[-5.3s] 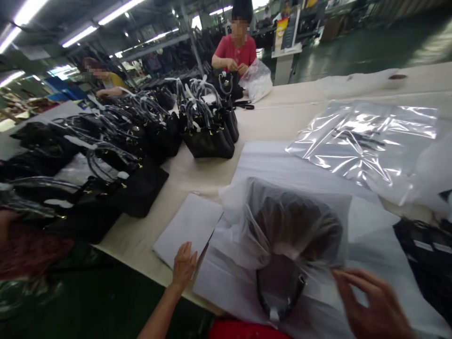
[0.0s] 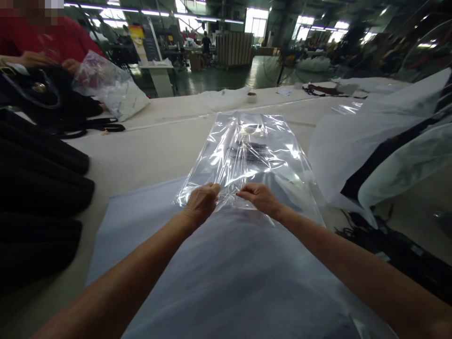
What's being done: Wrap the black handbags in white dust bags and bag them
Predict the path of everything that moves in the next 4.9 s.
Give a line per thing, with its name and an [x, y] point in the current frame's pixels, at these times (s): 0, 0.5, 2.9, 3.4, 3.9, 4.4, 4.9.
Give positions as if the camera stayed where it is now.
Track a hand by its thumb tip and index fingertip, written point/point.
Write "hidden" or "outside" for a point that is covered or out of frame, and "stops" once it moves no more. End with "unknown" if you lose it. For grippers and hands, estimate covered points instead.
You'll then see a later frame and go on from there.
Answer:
clear plastic bag: [244, 160] [244, 161] [214, 273] [213, 280] outside [208, 320] [207, 326]
left hand: [213, 197]/[215, 198] [224, 197]/[221, 200] outside outside unknown
right hand: [235, 194]/[240, 197] [238, 197]/[241, 197] [341, 314]/[326, 304] [356, 324]/[348, 312] outside outside/[341, 334] outside/[340, 336]

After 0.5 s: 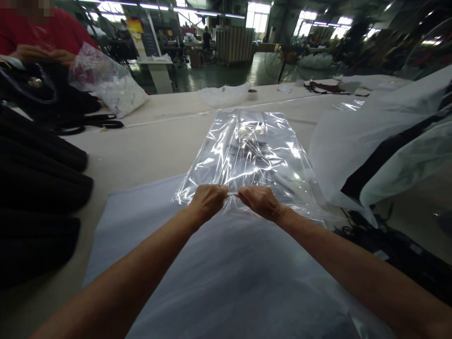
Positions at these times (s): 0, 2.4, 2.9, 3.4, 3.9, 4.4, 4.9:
clear plastic bag: [244, 158] [212, 271] [211, 279] outside [205, 319] [205, 325] outside
left hand: [224, 195]/[221, 198] outside outside unknown
right hand: [237, 195]/[241, 195] [340, 312]/[325, 302] [355, 323]/[347, 310] outside outside/[339, 331] outside/[338, 333] unknown

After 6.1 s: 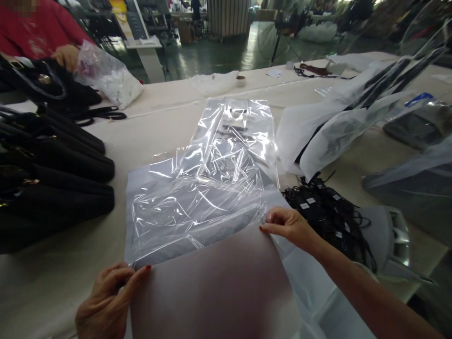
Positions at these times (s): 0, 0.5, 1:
black handbag in white dust bag: [198, 247] [209, 243] [205, 241]
translucent white protective sheet: [210, 292] [218, 296] [221, 294]
left hand: [146, 270]/[135, 276] [143, 270]/[137, 280] [129, 268]/[131, 261]
right hand: [261, 227]/[272, 228] [248, 231]/[264, 223] [251, 230]/[263, 222]

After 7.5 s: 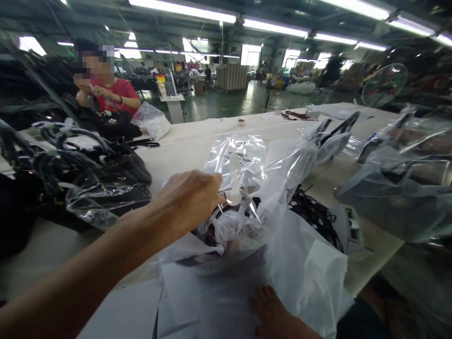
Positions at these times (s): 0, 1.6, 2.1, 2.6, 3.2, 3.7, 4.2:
black handbag in white dust bag: [226, 235] hidden [272, 186] outside outside outside [451, 203]
clear plastic bag: [237, 212] hidden [281, 146] outside outside outside outside
right hand: outside/[247, 302] [237, 296]/[234, 258] [322, 224]/[297, 215] [436, 224]/[396, 220] outside/[442, 255] [451, 256]/[420, 250] [401, 213]/[386, 211]

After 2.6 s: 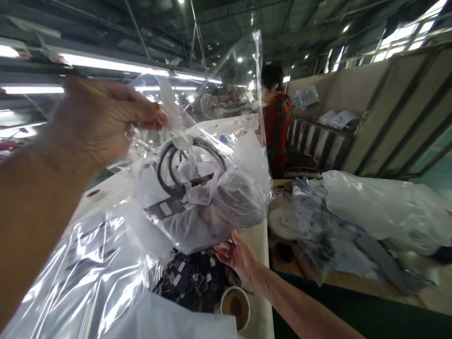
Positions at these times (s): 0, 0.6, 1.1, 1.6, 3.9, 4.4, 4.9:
black handbag in white dust bag: [205, 202] [268, 193] [265, 197] [241, 191] hidden hidden hidden
clear plastic bag: [205, 169] [283, 171] [275, 179] [241, 177] hidden hidden hidden
left hand: [163, 110]/[157, 107] [268, 130]/[267, 135] [256, 151]/[254, 154] [214, 162]/[211, 156] unknown
right hand: [234, 230]/[227, 235] [277, 226]/[267, 229] [271, 222]/[263, 227] [245, 201]/[237, 208] [137, 316]/[148, 289] [120, 332]/[132, 324] [102, 291]/[114, 279]

